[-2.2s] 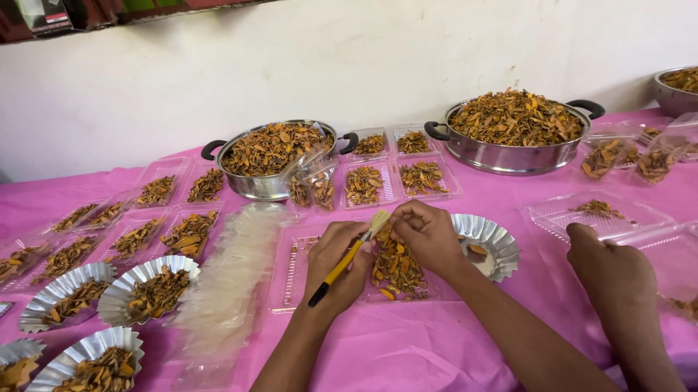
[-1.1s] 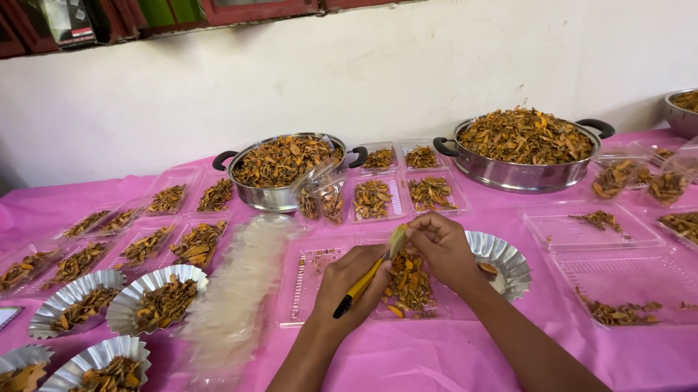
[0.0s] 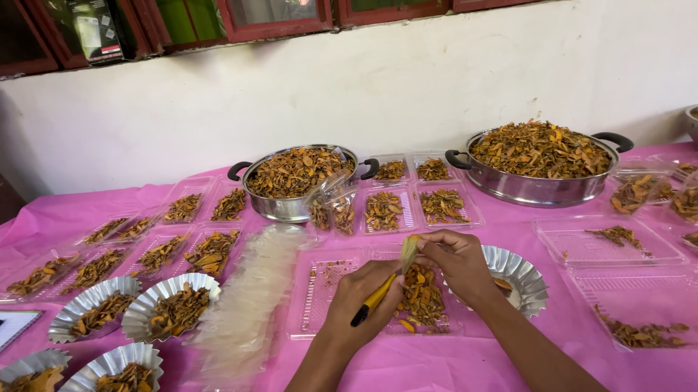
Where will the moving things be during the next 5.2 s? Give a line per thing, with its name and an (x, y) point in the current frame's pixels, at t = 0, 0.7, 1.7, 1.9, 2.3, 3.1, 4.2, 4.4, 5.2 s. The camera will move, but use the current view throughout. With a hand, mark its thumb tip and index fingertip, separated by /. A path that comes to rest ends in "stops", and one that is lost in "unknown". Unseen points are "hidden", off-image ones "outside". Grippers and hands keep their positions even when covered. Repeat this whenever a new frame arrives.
yellow-handled paintbrush: (384, 287) (376, 295) (382, 292) (384, 285) (380, 290) (377, 290) (368, 289) (374, 289) (373, 286)

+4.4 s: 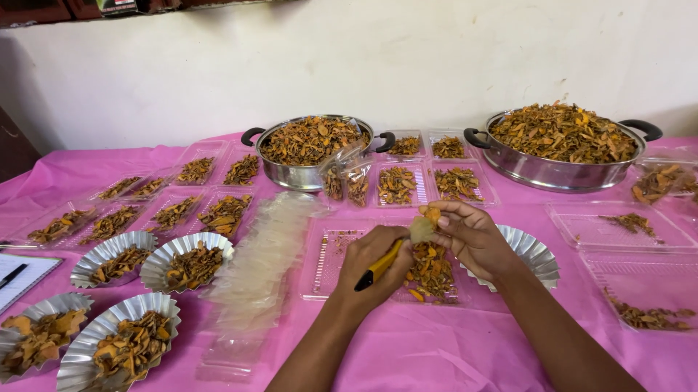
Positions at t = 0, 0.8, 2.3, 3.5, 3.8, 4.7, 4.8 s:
large dried orange slice: (431, 215) (430, 216) (427, 214) (423, 231) (422, 235) (419, 240) (419, 241)
right hand: (441, 220)/(430, 203) (441, 222)/(428, 206) (437, 222)/(425, 206) (433, 228)/(418, 214) (431, 234)/(417, 222) (423, 236)/(410, 228) (423, 236)/(411, 229)

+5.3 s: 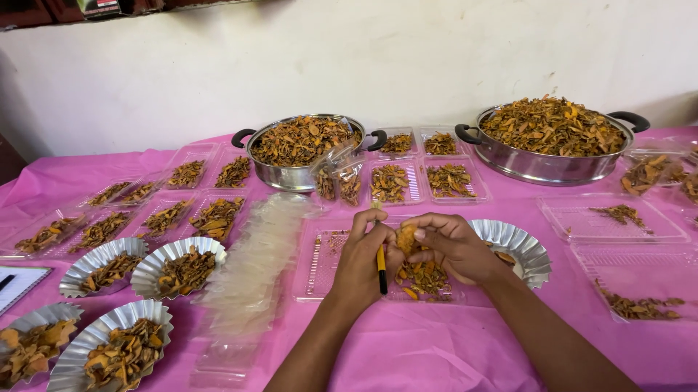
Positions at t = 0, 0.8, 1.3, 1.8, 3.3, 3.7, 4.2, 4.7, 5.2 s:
yellow-handled paintbrush: (381, 255) (379, 261) (381, 257) (384, 260) (382, 257) (383, 257) (360, 260) (365, 259) (376, 257)
large dried orange slice: (407, 238) (413, 249) (412, 238) (413, 243) (412, 245) (414, 240) (413, 230) (421, 222) (422, 219)
left hand: (393, 251)/(391, 249) (401, 261)/(401, 261) (398, 251)/(398, 251) (398, 253)/(396, 252) (398, 242)/(398, 246) (399, 241)/(399, 246) (372, 239)/(371, 214) (389, 238)/(388, 230) (395, 242)/(397, 232)
right hand: (416, 234)/(401, 227) (416, 240)/(402, 234) (410, 243)/(403, 228) (410, 248)/(405, 242) (423, 244)/(407, 233) (421, 237)/(401, 226) (423, 228)/(403, 218) (431, 218)/(414, 207) (428, 221)/(412, 203)

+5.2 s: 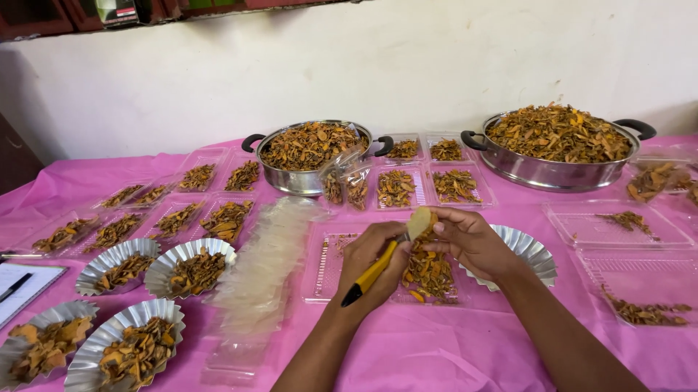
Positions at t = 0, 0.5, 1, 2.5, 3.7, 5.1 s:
yellow-handled paintbrush: (385, 258) (398, 269) (390, 269) (384, 266) (380, 265) (390, 265)
left hand: (404, 244)/(405, 234) (416, 254)/(420, 244) (413, 251)/(414, 242) (409, 246)/(412, 238) (402, 245)/(408, 238) (411, 254)/(418, 248)
right hand: (435, 224)/(420, 206) (440, 217)/(432, 215) (436, 219)/(429, 226) (434, 229)/(419, 222) (426, 231)/(414, 226) (441, 215)/(424, 209)

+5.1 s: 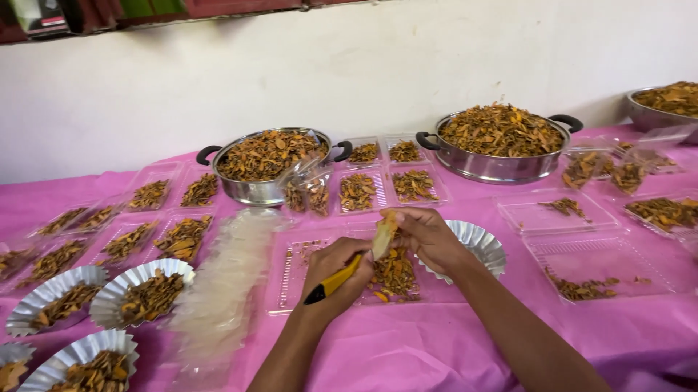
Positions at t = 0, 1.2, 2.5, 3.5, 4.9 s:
large dried orange slice: (389, 222) (434, 200) (467, 257) stops
right hand: (397, 215)/(381, 211) (421, 218)/(426, 211) (396, 269)/(390, 264) (395, 233)/(388, 227) (393, 237)/(385, 231)

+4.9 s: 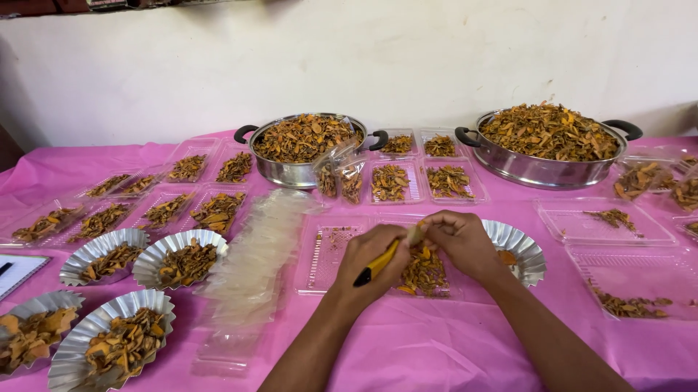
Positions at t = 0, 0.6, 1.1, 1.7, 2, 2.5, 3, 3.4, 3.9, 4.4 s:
left hand: (406, 247)/(409, 245) (407, 242)/(411, 230) (408, 245)/(408, 238) (407, 256)/(407, 254) (409, 244)/(406, 236) (413, 261)/(412, 254) (410, 259)/(411, 257) (410, 256)/(412, 252) (409, 254)/(412, 251) (407, 250)/(408, 245)
right hand: (425, 230)/(418, 223) (422, 230)/(417, 226) (424, 230)/(419, 224) (426, 227)/(422, 221) (424, 229)/(420, 222) (427, 228)/(421, 222) (468, 232)/(474, 237) (439, 236)/(435, 228) (435, 253)/(427, 237) (427, 239)/(419, 231)

